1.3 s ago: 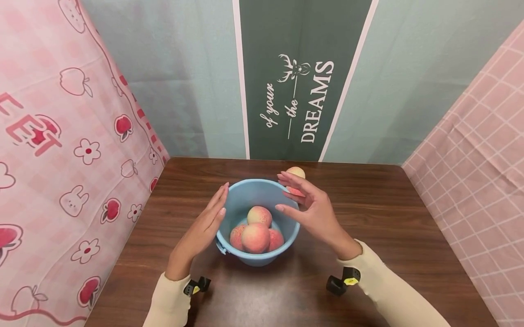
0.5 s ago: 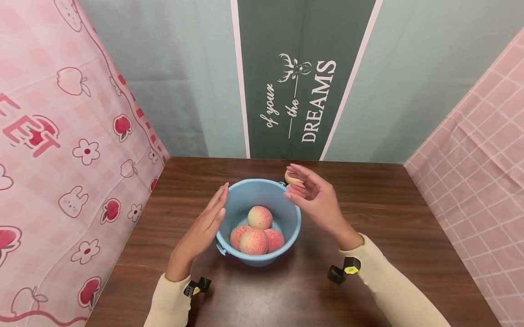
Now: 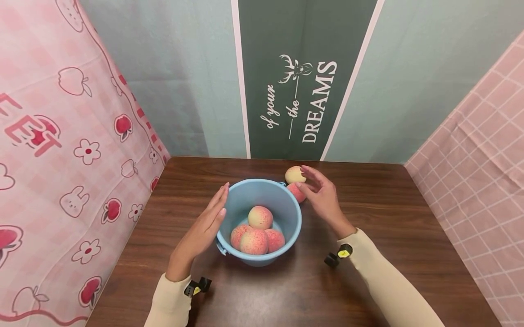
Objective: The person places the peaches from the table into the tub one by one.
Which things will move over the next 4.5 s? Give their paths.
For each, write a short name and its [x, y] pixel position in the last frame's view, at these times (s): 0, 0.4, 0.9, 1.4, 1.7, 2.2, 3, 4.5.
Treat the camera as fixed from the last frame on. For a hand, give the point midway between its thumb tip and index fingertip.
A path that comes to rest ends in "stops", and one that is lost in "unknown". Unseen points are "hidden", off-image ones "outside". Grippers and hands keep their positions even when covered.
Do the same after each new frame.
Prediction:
pink-red peach: [296, 193] [296, 193] [296, 193] [295, 195] [296, 194] [299, 188] [302, 176] [274, 191]
right hand: [305, 176] [304, 183] [303, 191] [303, 194] [303, 194] [307, 187] [309, 175] [282, 192]

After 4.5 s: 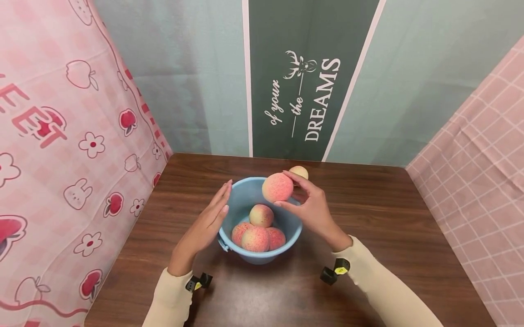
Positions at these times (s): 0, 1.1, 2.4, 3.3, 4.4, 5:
pink-red peach: [278, 188] [263, 199] [244, 213] stops
right hand: [286, 190] [274, 197] [302, 164] [303, 167] stops

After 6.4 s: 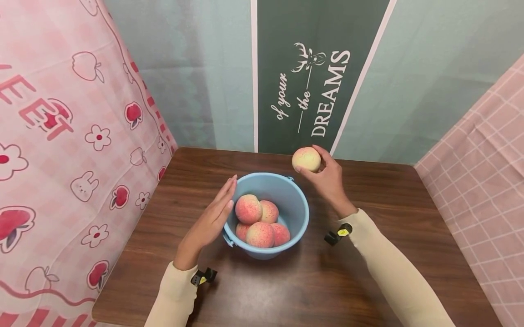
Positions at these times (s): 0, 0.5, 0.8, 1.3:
pale yellow peach: [306, 161] [302, 164] [296, 170] [286, 182]
right hand: [311, 157] [307, 161] [301, 168] [290, 180]

